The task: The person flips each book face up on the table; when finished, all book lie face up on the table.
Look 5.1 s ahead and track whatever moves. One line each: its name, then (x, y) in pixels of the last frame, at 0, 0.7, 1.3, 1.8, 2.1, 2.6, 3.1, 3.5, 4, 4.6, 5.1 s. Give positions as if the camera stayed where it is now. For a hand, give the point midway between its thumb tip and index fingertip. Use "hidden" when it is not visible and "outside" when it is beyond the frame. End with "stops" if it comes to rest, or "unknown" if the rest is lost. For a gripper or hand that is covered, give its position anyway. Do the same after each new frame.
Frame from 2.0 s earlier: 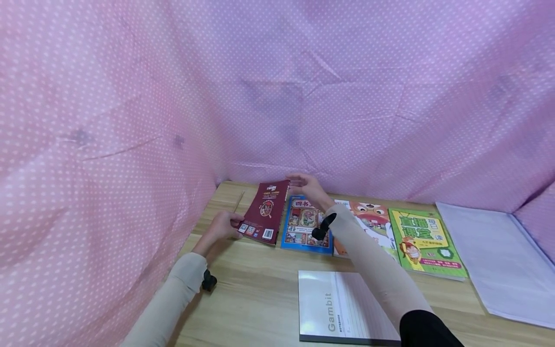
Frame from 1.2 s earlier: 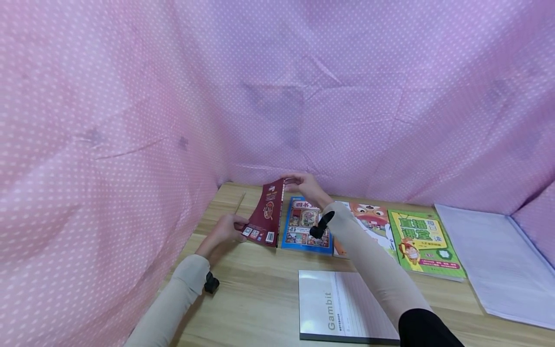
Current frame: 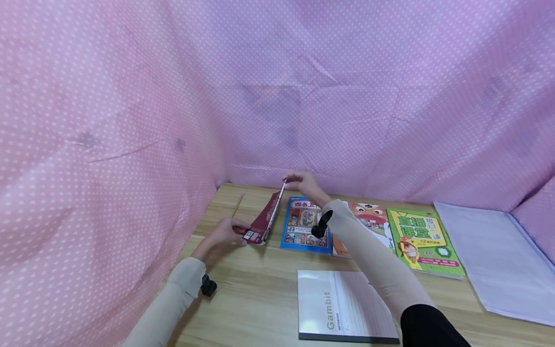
maroon illustrated paperback book: (267, 215) (266, 208) (266, 208) (267, 208) (265, 207) (261, 205) (259, 207) (257, 206) (252, 208) (252, 212) (253, 213)
left hand: (244, 238) (244, 238) (247, 224) (253, 217) (247, 211) (240, 206) (234, 202) (230, 201) (222, 200) (220, 209) (220, 211)
right hand: (282, 183) (285, 180) (285, 181) (284, 181) (281, 178) (278, 187) (277, 193) (277, 195) (276, 200) (276, 203) (275, 206)

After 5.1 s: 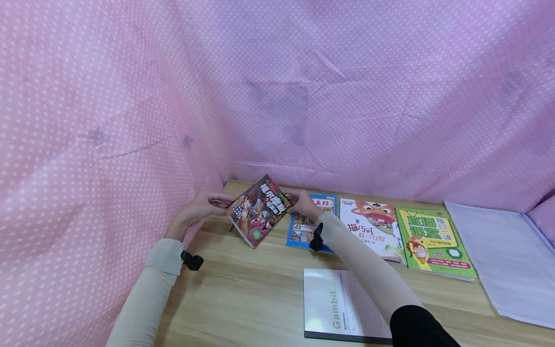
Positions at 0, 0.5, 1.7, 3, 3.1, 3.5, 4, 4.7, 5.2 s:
left hand: (227, 208) (226, 213) (234, 224) stops

